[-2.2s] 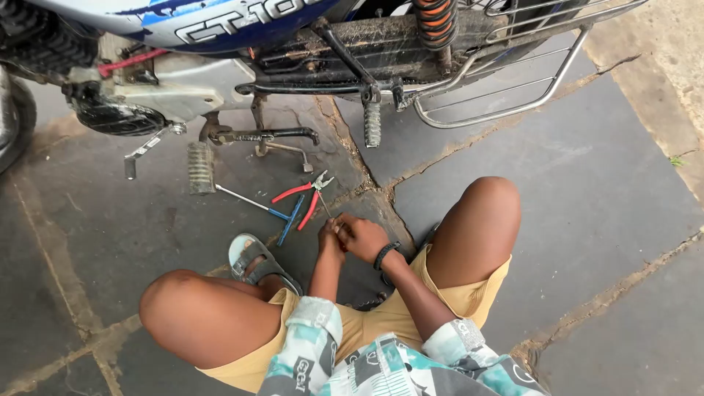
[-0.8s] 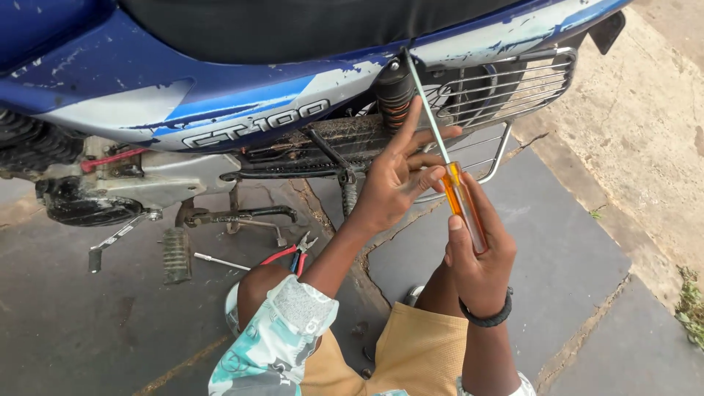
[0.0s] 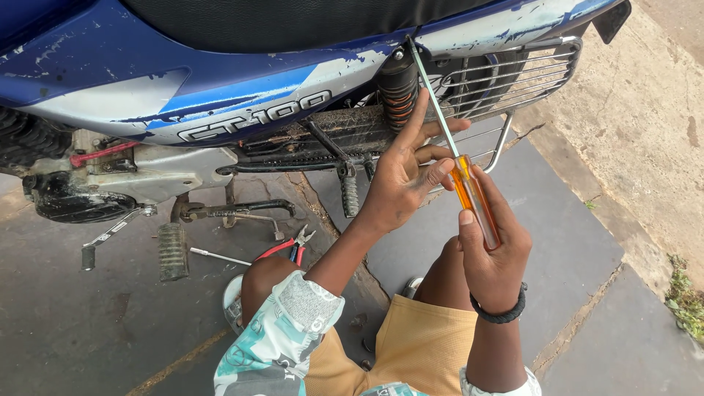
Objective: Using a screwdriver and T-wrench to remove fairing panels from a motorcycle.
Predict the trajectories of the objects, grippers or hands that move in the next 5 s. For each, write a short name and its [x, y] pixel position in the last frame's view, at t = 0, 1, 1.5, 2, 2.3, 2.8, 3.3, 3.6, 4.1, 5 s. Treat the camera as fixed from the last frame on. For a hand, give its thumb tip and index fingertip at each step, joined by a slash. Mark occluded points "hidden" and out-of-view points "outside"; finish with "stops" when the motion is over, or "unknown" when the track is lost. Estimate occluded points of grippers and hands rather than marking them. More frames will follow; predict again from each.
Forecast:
orange-handled screwdriver: [458, 157] [456, 155] [454, 152] [455, 153] [453, 154] [458, 150] [464, 144] [461, 142] [449, 141] [464, 138]
left hand: [452, 163]/[424, 90] [450, 161]/[421, 84] [446, 161]/[418, 85] [469, 188]/[485, 137] [467, 177]/[482, 128] [472, 155]/[453, 141] [466, 157]/[483, 125] [471, 155]/[477, 122] [469, 146]/[466, 116] [450, 122]/[463, 110]
right hand: [466, 213]/[479, 174] [461, 211]/[479, 167] [464, 205]/[479, 160] [471, 204]/[484, 148] [467, 208]/[467, 146] [467, 208]/[482, 151] [480, 195]/[485, 149] [471, 193]/[473, 140] [469, 193]/[465, 130] [485, 190]/[481, 121]

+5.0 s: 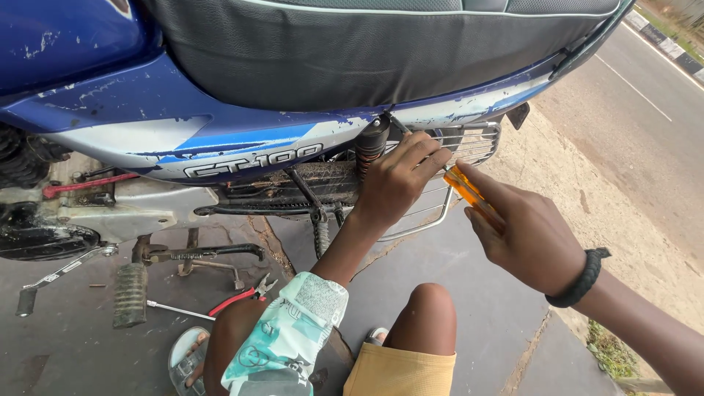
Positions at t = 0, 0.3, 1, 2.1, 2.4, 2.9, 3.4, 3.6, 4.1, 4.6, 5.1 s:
orange-handled screwdriver: [448, 173] [442, 164] [444, 160] [445, 164] [448, 159] [450, 163] [454, 167] [452, 172] [463, 190] [450, 286] [431, 289]
left hand: [435, 160]/[446, 150] [426, 155]/[442, 145] [437, 146]/[442, 130] [424, 138]/[431, 126] [418, 132]/[425, 123] [429, 133]/[432, 121] [353, 174]/[359, 155] [332, 172]/[331, 152] [297, 158]/[300, 145] [305, 158]/[319, 143] [312, 164]/[322, 154]
right hand: [468, 215]/[462, 159] [447, 215]/[446, 150] [478, 216]/[440, 153] [467, 206]/[458, 153] [474, 197]/[459, 149] [472, 207]/[460, 157] [474, 201]/[462, 162] [463, 198]/[463, 158] [484, 210]/[469, 185] [450, 309]/[458, 286] [434, 310]/[437, 293]

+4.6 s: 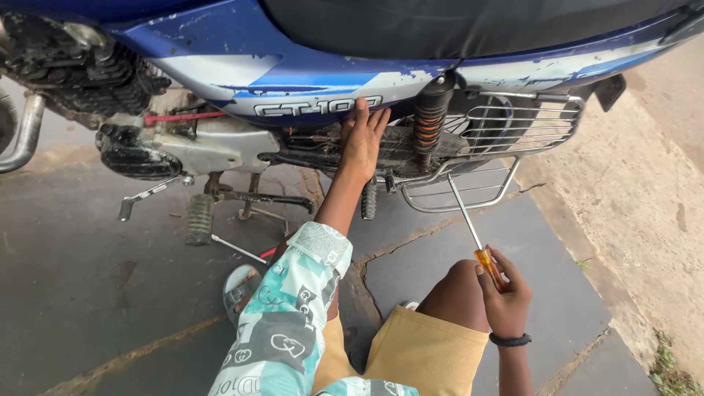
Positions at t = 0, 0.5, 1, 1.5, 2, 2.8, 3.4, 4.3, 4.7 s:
orange-handled screwdriver: [480, 249] [459, 254] [450, 257] [409, 291] [474, 226] [513, 134] [504, 127] stops
left hand: [361, 106]/[372, 99] [367, 110]/[373, 109] [441, 193]/[438, 184] [293, 136]/[285, 119] [447, 197]/[453, 179] [503, 114]/[473, 77] [494, 108]/[465, 74] stops
right hand: [477, 269]/[488, 249] [459, 273]/[464, 260] [467, 277]/[468, 262] [435, 286]/[431, 276] [482, 257]/[499, 251] [529, 179]/[545, 174] [518, 171]/[535, 165] [517, 171]/[536, 165] [516, 164]/[535, 160]

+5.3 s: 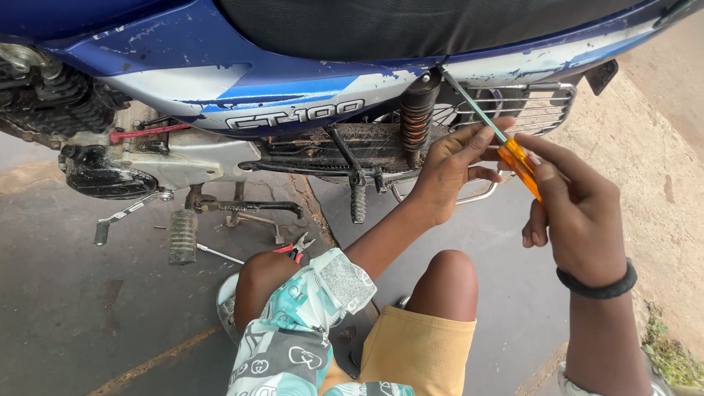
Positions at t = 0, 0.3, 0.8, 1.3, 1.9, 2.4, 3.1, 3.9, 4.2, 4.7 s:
orange-handled screwdriver: [506, 143] [483, 131] [501, 127] [467, 147] [480, 138] [471, 135] [460, 136] [469, 114] [472, 123] [489, 123]
left hand: [489, 133]/[508, 125] [475, 122]/[490, 128] [491, 127]/[506, 120] [471, 143]/[479, 136] [474, 131]/[497, 122] [475, 133]/[489, 126] [461, 116]/[480, 125] [466, 120]/[488, 106] [468, 131]/[489, 112] [449, 126]/[466, 116]
right hand: [537, 171]/[516, 147] [505, 156]/[504, 133] [529, 146]/[516, 117] [480, 190]/[487, 140] [512, 145]/[484, 135] [500, 192]/[488, 136] [464, 200]/[464, 147] [486, 141]/[484, 114] [486, 159]/[476, 114] [510, 148]/[485, 147]

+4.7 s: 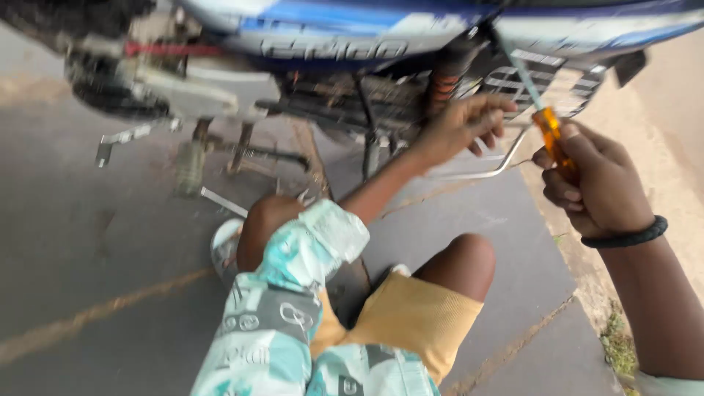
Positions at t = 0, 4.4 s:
orange-handled screwdriver: [542, 112] outside
blue-handled T-wrench: [239, 210] [600, 81]
left hand: [500, 108]/[514, 106] outside
right hand: [556, 139]/[527, 136] [588, 88]/[581, 89]

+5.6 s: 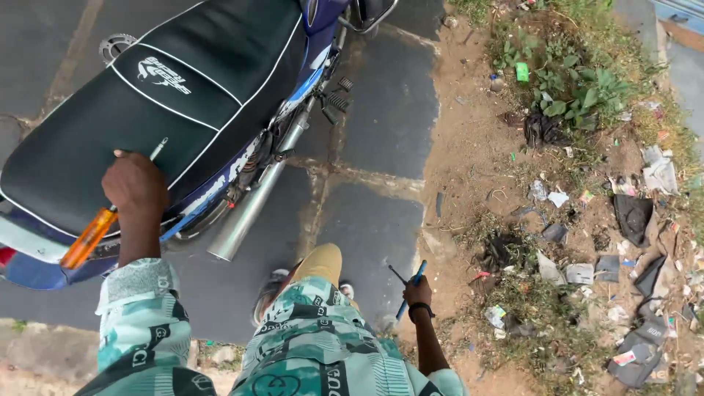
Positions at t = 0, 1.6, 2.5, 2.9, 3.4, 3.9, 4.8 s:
orange-handled screwdriver: [114, 209] hidden [349, 170] [345, 167] [346, 116] [355, 178] [314, 174]
blue-handled T-wrench: [408, 286] [385, 158] stops
left hand: [140, 161]/[130, 169] [318, 174]/[303, 172] [335, 166]/[329, 155] [329, 187]/[322, 196] [373, 243]/[364, 246] [359, 164]/[343, 164] [307, 165]/[309, 163]
right hand: [408, 280]/[410, 282] [357, 139]/[354, 137] [368, 121]/[359, 119] [365, 160]/[362, 172] [363, 128]/[349, 128] [373, 173]/[361, 174] [361, 101]/[350, 84]

